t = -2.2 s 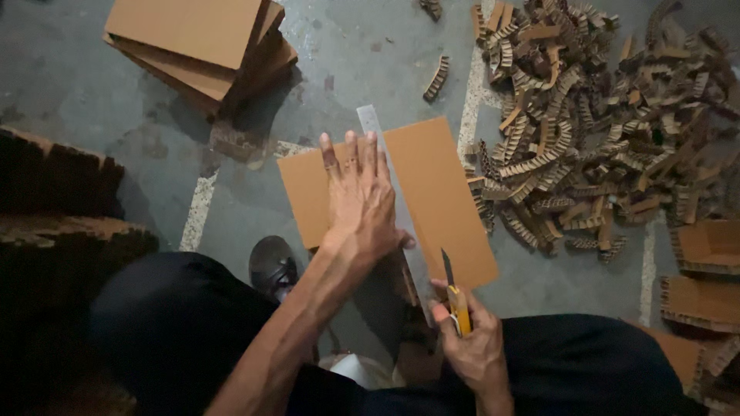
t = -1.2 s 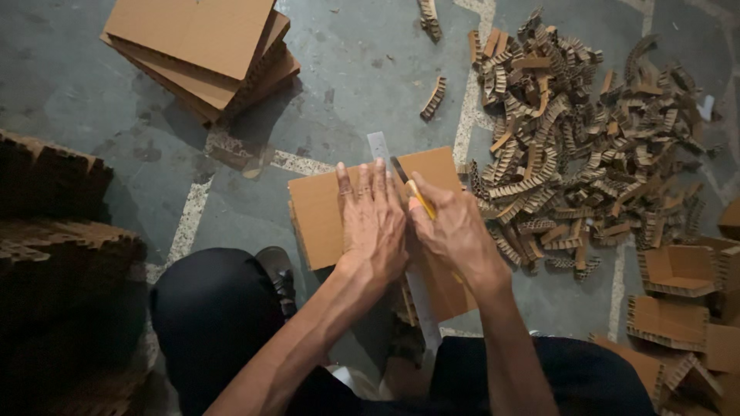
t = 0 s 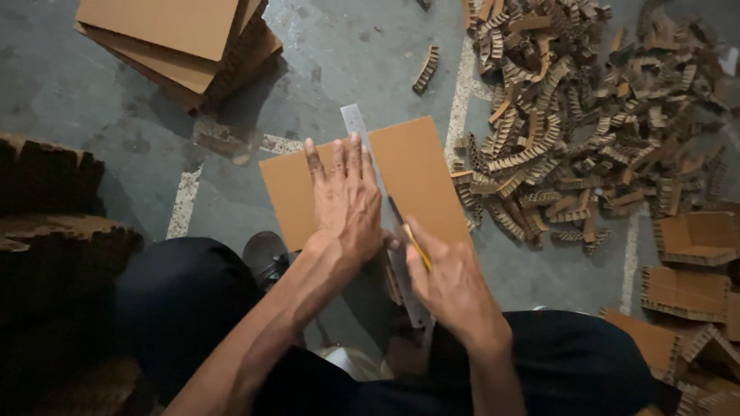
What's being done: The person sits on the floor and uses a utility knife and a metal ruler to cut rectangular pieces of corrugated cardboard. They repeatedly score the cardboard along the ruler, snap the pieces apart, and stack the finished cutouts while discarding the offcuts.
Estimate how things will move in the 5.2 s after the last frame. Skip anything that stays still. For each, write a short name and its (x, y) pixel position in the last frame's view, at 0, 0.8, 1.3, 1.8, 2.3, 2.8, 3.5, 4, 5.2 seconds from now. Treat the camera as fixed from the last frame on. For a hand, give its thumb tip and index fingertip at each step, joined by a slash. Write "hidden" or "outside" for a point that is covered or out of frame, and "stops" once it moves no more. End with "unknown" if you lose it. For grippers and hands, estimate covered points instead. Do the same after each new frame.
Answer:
metal ruler: (385, 216) (387, 215) (390, 212) (432, 205) (425, 205) (423, 199) (426, 202) (431, 210) (430, 209)
yellow utility knife: (417, 247) (460, 366) (451, 332) (498, 329) (405, 187) (405, 183) (416, 225) (444, 332) (433, 319)
left hand: (386, 244)/(360, 147) (394, 247)/(361, 146) (391, 249)/(357, 146) (369, 229)/(330, 139) (367, 228)/(334, 143) (364, 233)/(334, 145) (368, 228)/(334, 142) (367, 225)/(331, 142) (361, 233)/(330, 143)
right hand: (408, 246)/(405, 218) (454, 372)/(451, 333) (422, 309)/(433, 309) (479, 300)/(495, 293) (394, 178)/(403, 150) (391, 168)/(399, 145) (410, 223)/(406, 195) (436, 329)/(439, 296) (443, 323)/(432, 289)

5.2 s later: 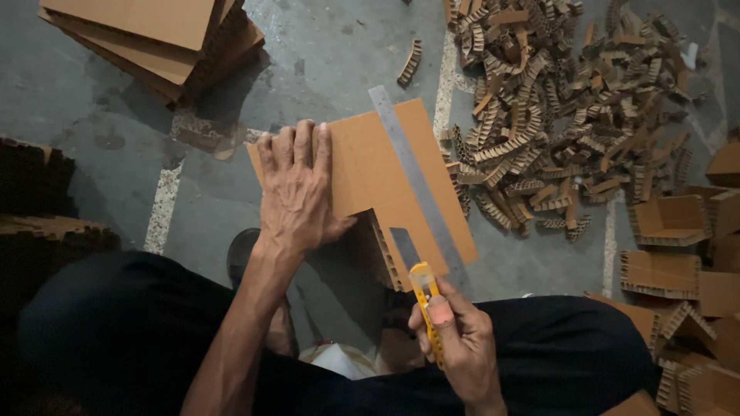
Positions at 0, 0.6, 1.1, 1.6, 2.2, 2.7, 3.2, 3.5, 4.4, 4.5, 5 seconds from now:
L-shaped honeycomb cardboard piece: (371, 181) (371, 181) (371, 181) (371, 181) (371, 181) (371, 181) (371, 181) (371, 181) (369, 177) (370, 170) (353, 186)
metal ruler: (420, 190) (420, 190) (416, 186) (412, 182) (411, 179) (411, 179) (405, 179) (409, 176) (426, 187) (446, 178) (428, 181)
yellow utility knife: (427, 298) (424, 299) (424, 251) (376, 176) (373, 171) (376, 173) (367, 162) (380, 185) (493, 298) (504, 306) (461, 283)
left hand: (351, 218)/(318, 125) (352, 219)/(317, 125) (362, 215)/(319, 127) (354, 217)/(320, 125) (353, 218)/(320, 127) (356, 215)/(320, 126) (352, 223)/(318, 124) (345, 228)/(321, 127) (365, 230)/(321, 120) (387, 247)/(295, 144) (380, 327)/(351, 201)
right hand: (437, 300)/(424, 270) (430, 311)/(423, 269) (420, 270)/(433, 219) (370, 183)/(377, 142) (371, 181)/(378, 141) (375, 184)/(380, 146) (364, 169)/(365, 130) (376, 190)/(370, 155) (470, 278)/(476, 269) (483, 282)/(488, 273) (434, 271)/(441, 255)

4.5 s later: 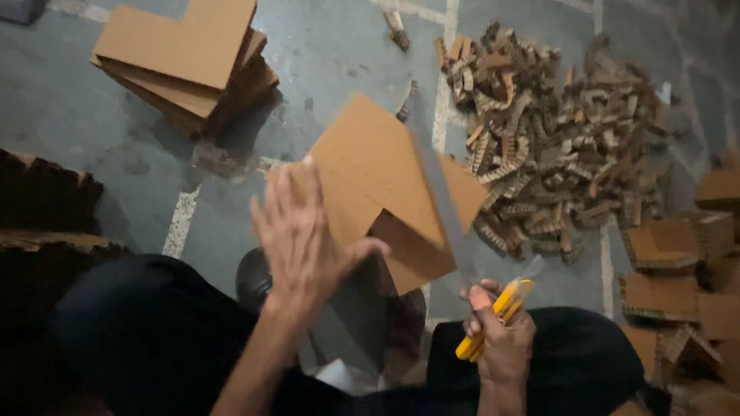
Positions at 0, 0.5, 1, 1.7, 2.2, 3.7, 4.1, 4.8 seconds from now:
L-shaped honeycomb cardboard piece: (370, 187) (355, 204) (363, 210) stops
metal ruler: (439, 196) (424, 199) (417, 199) (403, 175) (406, 184) (392, 201) (387, 202) (385, 201)
yellow utility knife: (498, 314) (458, 294) (477, 264) (382, 181) (381, 179) (424, 246) (417, 247) (415, 247)
left hand: (386, 255)/(305, 163) (381, 333)/(354, 216) (380, 326)/(358, 219) (382, 323)/(357, 222) (388, 328)/(360, 220) (385, 225)/(347, 138) stops
right hand: (478, 292)/(483, 284) (431, 283)/(438, 268) (457, 257)/(477, 243) (374, 182)/(380, 149) (375, 171)/(373, 143) (406, 237)/(415, 226) (398, 238)/(404, 226) (397, 238)/(404, 227)

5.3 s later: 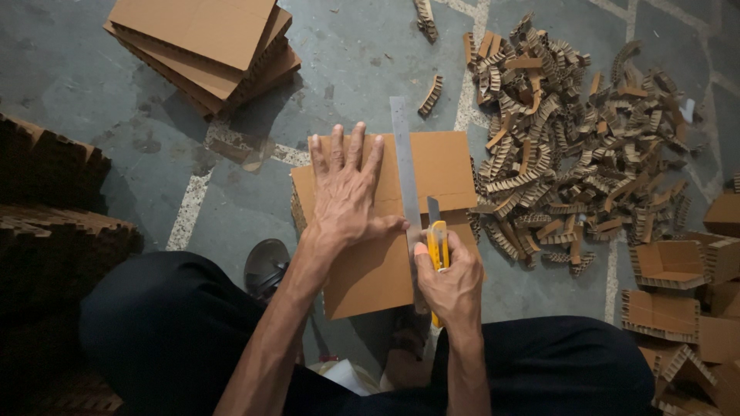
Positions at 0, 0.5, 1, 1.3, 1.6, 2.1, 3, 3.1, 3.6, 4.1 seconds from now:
left hand: (408, 233)/(375, 136) (406, 232)/(392, 147) (405, 231)/(398, 156) (404, 232)/(399, 155) (406, 231)/(398, 154) (406, 232)/(400, 155) (401, 232)/(397, 152) (402, 232)/(398, 150) (406, 222)/(395, 151) (393, 194)/(399, 151)

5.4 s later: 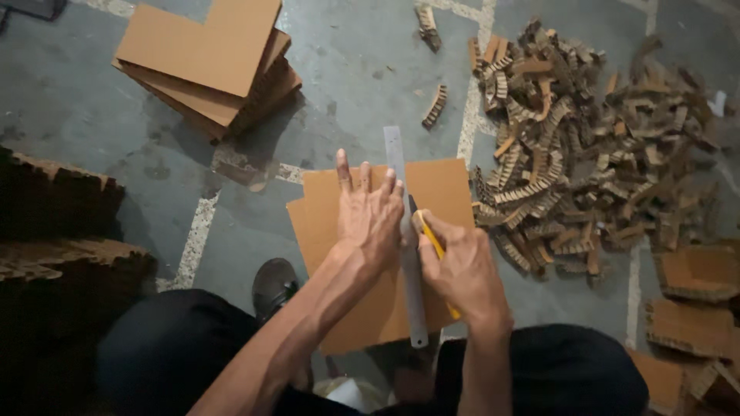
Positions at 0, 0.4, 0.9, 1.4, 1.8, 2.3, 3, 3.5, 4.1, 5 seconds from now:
metal ruler: (407, 237) (406, 240) (446, 237) (453, 228) (450, 225) (449, 221) (448, 223) (449, 229) (448, 220) (450, 226)
yellow utility knife: (434, 245) (450, 308) (469, 297) (436, 243) (424, 221) (420, 215) (437, 260) (451, 276) (411, 229) (416, 255)
left hand: (397, 241)/(395, 178) (399, 248)/(394, 181) (407, 289)/(392, 238) (412, 371)/(391, 256) (412, 368)/(391, 254) (416, 366)/(390, 252) (417, 359)/(388, 253) (417, 362)/(391, 253) (417, 360)/(391, 251) (418, 354)/(393, 251)
right hand: (422, 234)/(421, 209) (441, 289)/(451, 266) (448, 274)/(477, 252) (432, 221)/(445, 193) (419, 195)/(430, 171) (416, 190)/(422, 164) (427, 236)/(425, 212) (429, 247)/(428, 225) (409, 203)/(421, 173) (407, 219)/(413, 205)

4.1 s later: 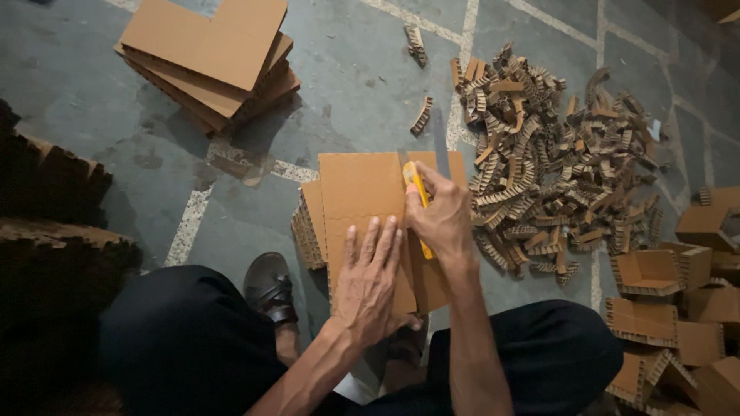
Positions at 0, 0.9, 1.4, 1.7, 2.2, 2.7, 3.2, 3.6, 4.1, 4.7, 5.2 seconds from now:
L-shaped honeycomb cardboard piece: (390, 221) (390, 221) (390, 221) (386, 213) (372, 194) (319, 150) (387, 188) (437, 227) (432, 180) (426, 189) (433, 199)
metal ruler: (445, 201) (448, 204) (454, 211) (450, 194) (462, 231) (422, 199) (413, 174) (403, 148) hidden hidden hidden
yellow utility knife: (417, 201) (424, 223) (461, 264) (464, 259) (481, 286) (447, 237) (461, 253) (474, 268) (495, 292) (495, 292) hidden
left hand: (416, 330)/(393, 229) (417, 325)/(395, 229) (419, 329)/(394, 227) (404, 205)/(367, 134) (376, 171)/(330, 155) (276, 131)/(246, 137) (344, 154)/(348, 170) (406, 207)/(416, 221) (419, 203)/(404, 163) (416, 211)/(413, 207) (418, 218)/(421, 208)
right hand: (411, 185)/(421, 160) (410, 198)/(414, 187) (450, 258)/(459, 233) (442, 251)/(463, 229) (460, 276)/(477, 256) (431, 246)/(449, 218) (476, 210)/(459, 228) (469, 222)/(432, 221) (544, 184)/(530, 142) (524, 168)/(484, 158) (545, 171)/(495, 161)

